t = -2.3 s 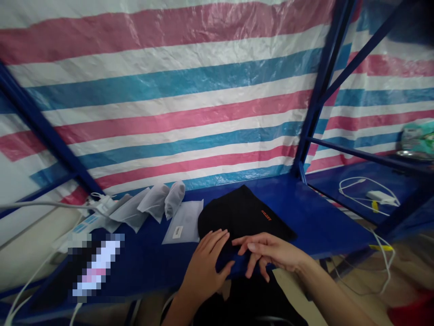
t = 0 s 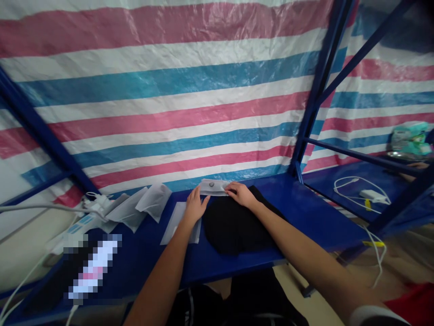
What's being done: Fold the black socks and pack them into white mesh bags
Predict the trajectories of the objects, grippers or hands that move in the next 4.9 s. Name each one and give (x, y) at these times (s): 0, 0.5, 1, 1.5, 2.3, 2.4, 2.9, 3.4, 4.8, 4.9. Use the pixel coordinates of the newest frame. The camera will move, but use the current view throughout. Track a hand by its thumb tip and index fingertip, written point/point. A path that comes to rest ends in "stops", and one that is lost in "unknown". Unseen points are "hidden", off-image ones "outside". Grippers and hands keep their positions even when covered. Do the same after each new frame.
black garment with orange logo: hidden hidden hidden hidden (220, 188) (221, 188) (218, 179) (223, 180) (221, 191) (220, 192)
left hand: (208, 196)/(202, 186) (202, 194)/(207, 192) (209, 195)/(211, 187) (214, 194)/(218, 193) (207, 190)/(210, 190) (205, 188)/(206, 183) (212, 190)/(213, 189) (207, 187)/(206, 189) (199, 188)/(202, 187) (202, 188)/(203, 185)
right hand: (227, 191)/(225, 193) (231, 188)/(229, 184) (229, 188)/(227, 187) (225, 193)/(223, 196) (224, 193)/(219, 187) (225, 189)/(221, 182) (221, 191)/(219, 188) (224, 188)/(223, 185) (231, 196)/(220, 182) (230, 198)/(219, 184)

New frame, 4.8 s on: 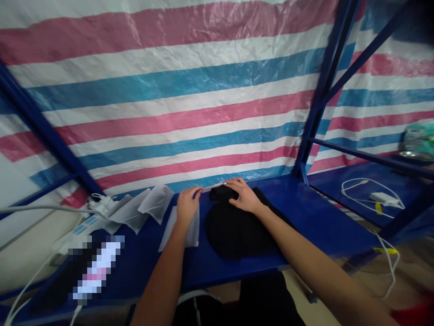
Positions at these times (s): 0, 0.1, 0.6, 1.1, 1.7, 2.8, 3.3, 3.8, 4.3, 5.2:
frosted white bag: (211, 187) (212, 187) (212, 187) (211, 188) (182, 192) (175, 224) stops
black garment with orange logo: (222, 193) (222, 194) (220, 200) (221, 195) (227, 186) (227, 188) (235, 203) (240, 194) (252, 216) (250, 223)
left hand: (201, 190)/(204, 188) (204, 190)/(205, 187) (214, 196)/(216, 198) (206, 191)/(209, 191) (162, 174)/(160, 175) (213, 189)/(215, 187) (211, 192)/(210, 188) (216, 186)/(216, 183) (222, 211)/(227, 205) (217, 200)/(215, 194)
right hand: (233, 198)/(222, 184) (232, 200)/(221, 186) (227, 210)/(212, 198) (231, 199)/(219, 189) (232, 195)/(229, 183) (242, 174)/(228, 181) (248, 174)/(245, 177) (256, 172)/(258, 172) (289, 205)/(284, 201) (267, 191)/(269, 185)

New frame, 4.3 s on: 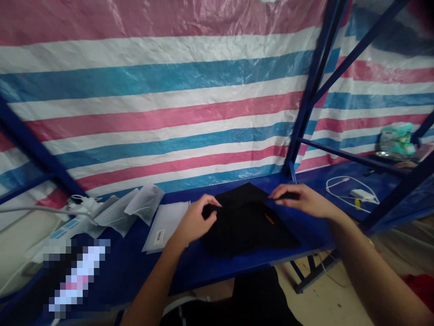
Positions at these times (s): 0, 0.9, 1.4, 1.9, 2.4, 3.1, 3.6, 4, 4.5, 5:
frosted white bag: (144, 204) (144, 204) (144, 204) (147, 202) (208, 186) (197, 187) (208, 186) (206, 187) (210, 180) (208, 180)
black garment with orange logo: (243, 216) (241, 222) (240, 221) stops
black garment: hidden hidden hidden hidden hidden hidden (211, 184) (214, 186) (211, 175) (213, 176)
left hand: (213, 211)/(219, 205) (209, 200)/(206, 194) (201, 203)/(202, 200) (143, 197)/(139, 194) (203, 187)/(207, 186) (209, 193)/(214, 191) (192, 190)/(195, 188) (200, 184)/(201, 182) (204, 183)/(204, 182) (197, 181)/(197, 182)
right hand: (279, 204)/(274, 200) (258, 190)/(261, 184) (247, 185)/(248, 182) (236, 177)/(237, 172) (216, 182)/(212, 178) (214, 193)/(211, 194) (228, 183)/(224, 180) (218, 187)/(214, 180) stops

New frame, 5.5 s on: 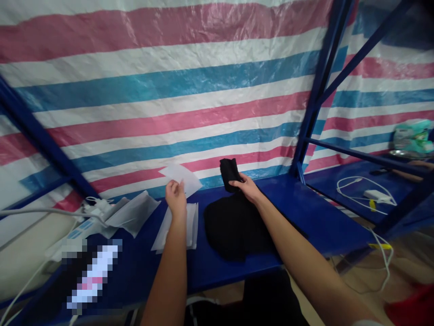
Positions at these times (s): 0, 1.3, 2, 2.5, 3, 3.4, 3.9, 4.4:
frosted white bag: (181, 178) (212, 184) (189, 192) (181, 224) stops
black garment: (230, 174) (221, 192) (226, 182) (224, 185) (219, 180) (236, 189) (242, 201) (249, 220)
left hand: (182, 183)/(175, 180) (214, 191)/(219, 188) (162, 180)/(160, 178) (199, 193)/(197, 193) (213, 179)/(213, 176) (215, 188)/(217, 180) (221, 193)/(220, 190) (225, 237)/(232, 228)
right hand: (230, 182)/(230, 175) (224, 199)/(211, 192) (233, 190)/(231, 179) (221, 185)/(229, 176) (230, 178)/(230, 175) (253, 172)/(253, 170) (268, 183)/(270, 181) (298, 230)/(285, 216)

